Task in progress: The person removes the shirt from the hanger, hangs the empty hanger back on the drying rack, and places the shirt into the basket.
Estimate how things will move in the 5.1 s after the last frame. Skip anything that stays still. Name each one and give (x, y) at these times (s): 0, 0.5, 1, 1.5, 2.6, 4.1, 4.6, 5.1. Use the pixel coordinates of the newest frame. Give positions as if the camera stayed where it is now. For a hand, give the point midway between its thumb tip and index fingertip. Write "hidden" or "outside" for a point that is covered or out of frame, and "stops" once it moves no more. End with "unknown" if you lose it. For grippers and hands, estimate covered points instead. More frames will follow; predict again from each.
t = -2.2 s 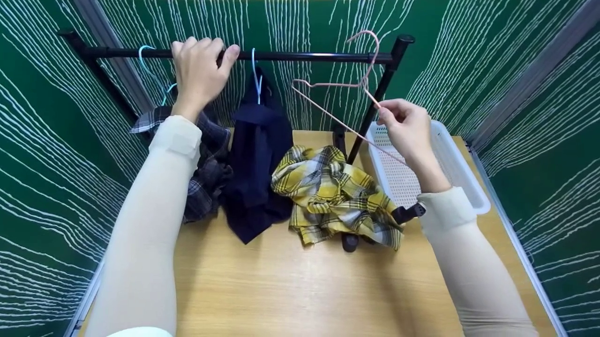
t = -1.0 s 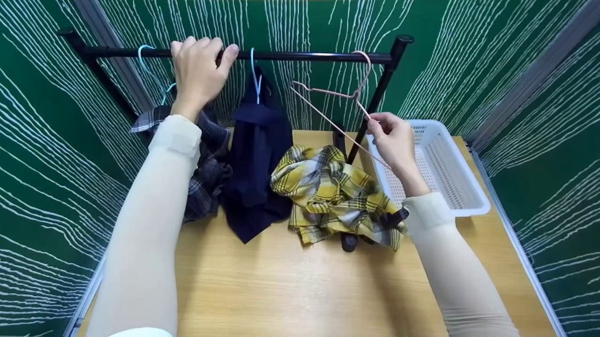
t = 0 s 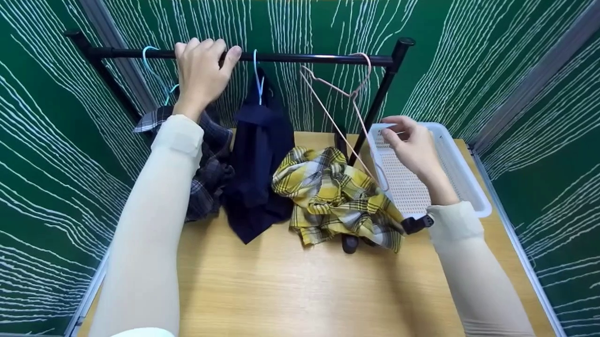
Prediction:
left hand: (242, 55) (243, 53) (245, 42) (288, 82) (322, 166) (326, 194) (331, 191) (341, 184)
right hand: (395, 124) (417, 131) (433, 146) (438, 160) (393, 208) (356, 207) (354, 205) (364, 196)

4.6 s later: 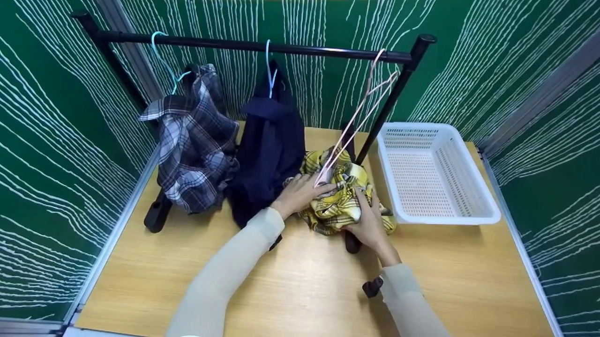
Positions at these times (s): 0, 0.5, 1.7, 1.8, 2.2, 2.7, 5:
yellow plaid shirt: (341, 194) (347, 191) (441, 171) (445, 170) (455, 165) (443, 182) (432, 186)
left hand: (337, 188) (348, 182) (425, 163) (432, 163) (444, 164) (437, 188) (423, 200)
right hand: (360, 204) (370, 195) (470, 172) (477, 168) (489, 160) (472, 176) (450, 198)

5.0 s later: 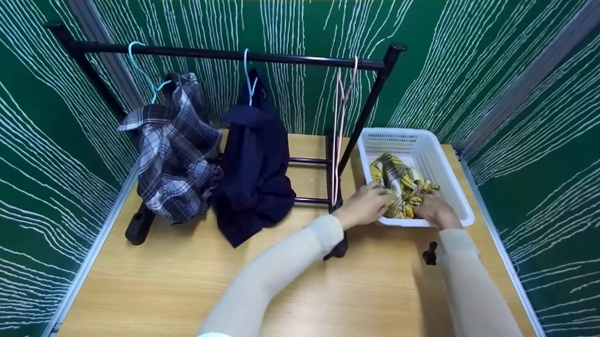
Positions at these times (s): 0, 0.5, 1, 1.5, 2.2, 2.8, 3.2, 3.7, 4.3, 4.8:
left hand: (404, 201) (371, 195) (340, 192) (311, 169) (241, 98) (243, 75) (253, 69) (263, 77) (244, 81) (235, 88)
right hand: (430, 199) (427, 193) (437, 180) (433, 169) (420, 160) (390, 169) (376, 175) (365, 179) (359, 176) (356, 175)

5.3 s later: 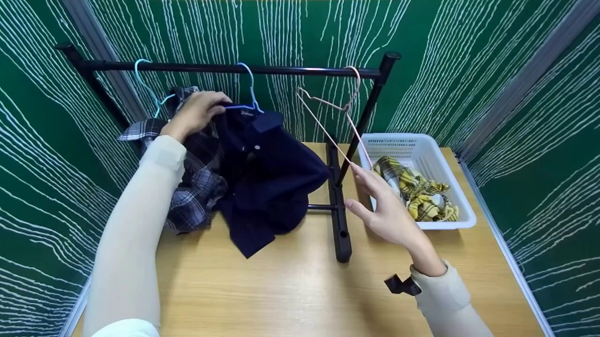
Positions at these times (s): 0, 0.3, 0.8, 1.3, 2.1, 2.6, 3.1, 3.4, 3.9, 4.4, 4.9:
navy blue shirt: (268, 174) (275, 171) (279, 170) (288, 158) (305, 183) (301, 190) stops
blue wire hanger: (255, 108) (270, 105) (278, 102) (284, 84) (313, 120) (319, 136) (318, 141) stops
left hand: (241, 105) (247, 104) (249, 102) (251, 89) (272, 115) (278, 132) (276, 136) (267, 139) (267, 142) (273, 138) (287, 136)
right hand: (360, 181) (363, 179) (367, 177) (381, 171) (381, 143) (357, 153) (356, 160) (358, 158) (356, 160) stops

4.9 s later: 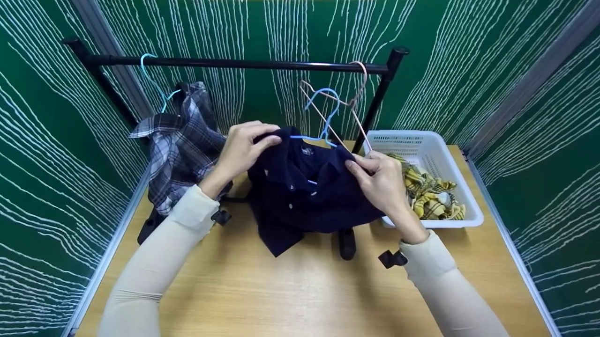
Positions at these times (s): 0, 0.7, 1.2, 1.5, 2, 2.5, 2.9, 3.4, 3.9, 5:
blue wire hanger: (323, 139) (320, 138) (318, 137) (318, 135) (312, 135) (309, 135) (307, 138) (306, 142) (305, 142) (308, 145)
left hand: (292, 132) (317, 133) (325, 134) (328, 136) (326, 140) (322, 137) (317, 134) (313, 132) (310, 130) (314, 133)
right hand: (359, 158) (355, 158) (352, 157) (351, 157) (345, 161) (354, 170) (364, 176) (378, 180) (385, 181) (379, 172)

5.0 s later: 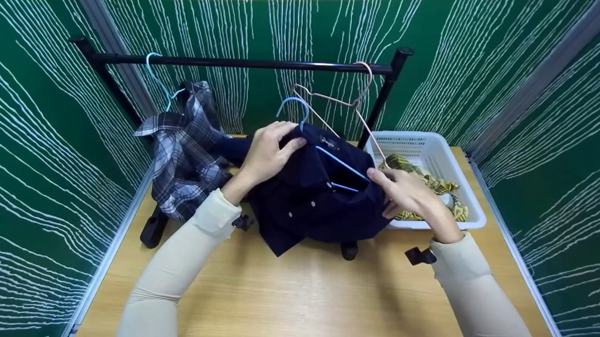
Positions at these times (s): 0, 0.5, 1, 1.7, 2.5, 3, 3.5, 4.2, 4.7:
left hand: (317, 133) (316, 133) (311, 132) (306, 128) (304, 128) (304, 129) (306, 130) (311, 133) (314, 135)
right hand: (382, 173) (388, 183) (391, 181) (396, 170) (384, 175) (378, 184) (396, 158) (358, 156) (355, 159)

